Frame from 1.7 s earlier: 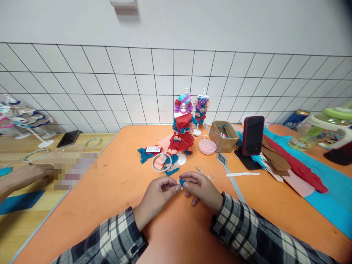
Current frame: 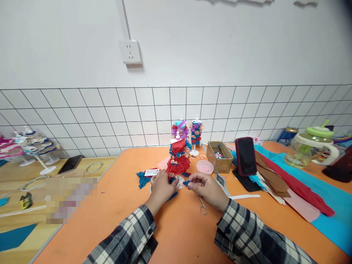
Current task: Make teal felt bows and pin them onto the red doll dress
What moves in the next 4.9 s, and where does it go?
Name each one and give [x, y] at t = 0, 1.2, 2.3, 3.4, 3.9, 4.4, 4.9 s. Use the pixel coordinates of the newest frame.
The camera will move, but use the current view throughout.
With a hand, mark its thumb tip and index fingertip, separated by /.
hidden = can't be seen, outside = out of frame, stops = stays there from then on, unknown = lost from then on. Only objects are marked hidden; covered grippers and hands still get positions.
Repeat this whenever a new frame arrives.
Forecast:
small teal and pink bow: [186, 183] [190, 163] hidden [186, 187] [182, 190] [178, 183] [178, 184]
left hand: [176, 179]/[173, 176] [178, 177]/[180, 181] [178, 177]/[179, 182] [175, 185]/[173, 194] [178, 189]/[179, 195] [174, 187]/[176, 189] [177, 189]/[178, 192]
right hand: [186, 182]/[188, 182] [187, 164]/[192, 160] unknown

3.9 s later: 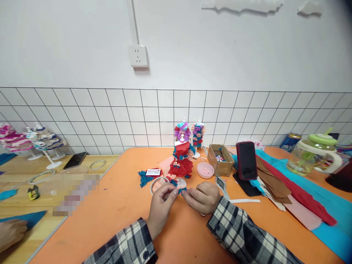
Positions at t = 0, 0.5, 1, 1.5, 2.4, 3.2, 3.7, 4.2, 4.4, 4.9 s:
small teal and pink bow: [182, 191] [179, 183] [179, 184] [182, 179] [193, 164] [192, 167] [192, 167] [191, 168] [190, 166] hidden
left hand: [178, 188]/[179, 195] [175, 187]/[176, 189] [178, 189]/[179, 192] [177, 187]/[178, 184] [183, 182]/[182, 184] [183, 185]/[182, 185] [183, 185]/[183, 184] [182, 186]/[181, 184] [179, 185]/[179, 184] [180, 186]/[177, 186]
right hand: [188, 196]/[180, 198] [180, 184]/[180, 184] [181, 184]/[181, 184] [186, 177]/[187, 178] [190, 165]/[194, 162] [191, 167]/[194, 166] [191, 168]/[194, 163] [201, 177]/[201, 176] [197, 195]/[194, 194] [196, 204]/[193, 200]

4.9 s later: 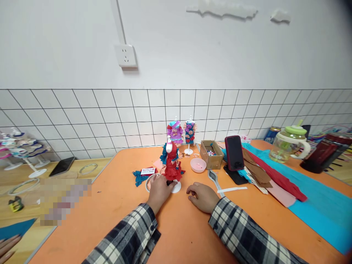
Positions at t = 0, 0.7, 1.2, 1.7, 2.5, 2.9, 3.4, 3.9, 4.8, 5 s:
white tape strip: [233, 189] [233, 189] [233, 189] [233, 189] [233, 189] [233, 189] [233, 189] [230, 191] [213, 187] [189, 218]
left hand: [175, 182]/[172, 183] [176, 183]/[171, 183] [175, 184]/[173, 184] [173, 181]/[175, 180] [175, 183]/[175, 183] [156, 190]/[157, 183] [153, 193]/[157, 191] [153, 190]/[157, 190] [162, 199]/[167, 195] [178, 226]/[184, 220]
right hand: [191, 197]/[188, 195] [191, 198]/[188, 195] [191, 198]/[188, 195] [191, 199]/[188, 195] [192, 198]/[187, 197] [199, 196]/[193, 196] [193, 201]/[188, 201] [232, 181]/[228, 181] [223, 188]/[219, 189] [197, 218]/[191, 223]

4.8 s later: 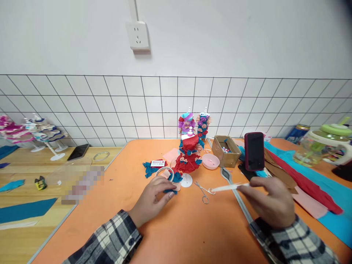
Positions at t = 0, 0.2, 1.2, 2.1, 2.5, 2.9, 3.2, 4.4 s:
white tape strip: [231, 187] [204, 218] [185, 213] [184, 212] [189, 202] [185, 221] [187, 220] [196, 239]
left hand: [173, 194]/[178, 189] [193, 225]/[198, 218] [190, 213]/[188, 218] [190, 213]/[185, 220] [190, 228]/[192, 193] [191, 210]/[192, 216] [186, 204]/[188, 204] [197, 230]/[196, 235]
right hand: [243, 189]/[237, 190] [212, 218]/[205, 223] [195, 214]/[189, 209] [194, 207]/[193, 210] [196, 207]/[195, 211] [194, 211]/[193, 215] [195, 209]/[195, 214] [193, 225]/[196, 233]

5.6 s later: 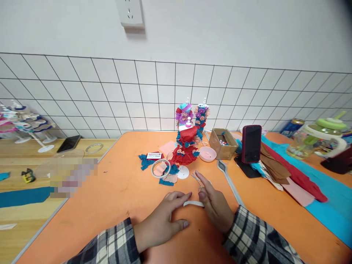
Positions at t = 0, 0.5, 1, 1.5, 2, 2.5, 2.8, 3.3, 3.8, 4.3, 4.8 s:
white tape strip: [194, 203] [193, 203] [196, 208] [189, 208] [185, 189] [208, 181] [220, 177] [227, 177] stops
left hand: [188, 225]/[194, 195] [189, 206]/[198, 208] [190, 206]/[193, 228] [188, 203]/[193, 219] [172, 185]/[177, 182] [187, 204]/[192, 193] [182, 203]/[178, 179] [183, 205]/[184, 185] [183, 204]/[185, 187] stops
right hand: [199, 192]/[197, 172] [199, 200]/[203, 176] [196, 205]/[192, 189] [195, 204]/[187, 187] [201, 189]/[202, 172] [188, 197]/[200, 170] [217, 175]/[222, 157] [226, 176]/[232, 160] [231, 177]/[226, 177] [230, 176]/[225, 172] [232, 183]/[226, 172]

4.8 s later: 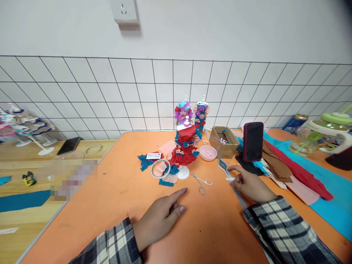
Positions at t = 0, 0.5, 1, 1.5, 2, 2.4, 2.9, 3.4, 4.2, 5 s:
white tape strip: [230, 179] [231, 181] [244, 179] [247, 181] stops
small pink felt piece: [172, 178] [172, 178] [172, 178] [172, 178] [172, 178] [172, 178] [181, 201] [186, 217] [190, 205] [189, 210]
small teal felt piece: [166, 183] [166, 183] [166, 183] [166, 183] [166, 183] [166, 183] [170, 183] [174, 183] [181, 184] [181, 184]
left hand: [183, 207]/[186, 190] [183, 208]/[187, 192] [184, 206]/[187, 193] [183, 208]/[187, 193] [161, 181]/[164, 177] [163, 182]/[164, 173] [171, 191]/[173, 188] [169, 188]/[174, 183] [194, 243]/[195, 228] [190, 224]/[188, 224]
right hand: [233, 182]/[227, 172] [233, 184]/[228, 181] [232, 190]/[228, 180] [233, 191]/[229, 177] [205, 205]/[206, 177] [185, 195]/[175, 172] [192, 210]/[183, 180] [197, 210]/[180, 191] [198, 212]/[187, 181] [200, 210]/[187, 182]

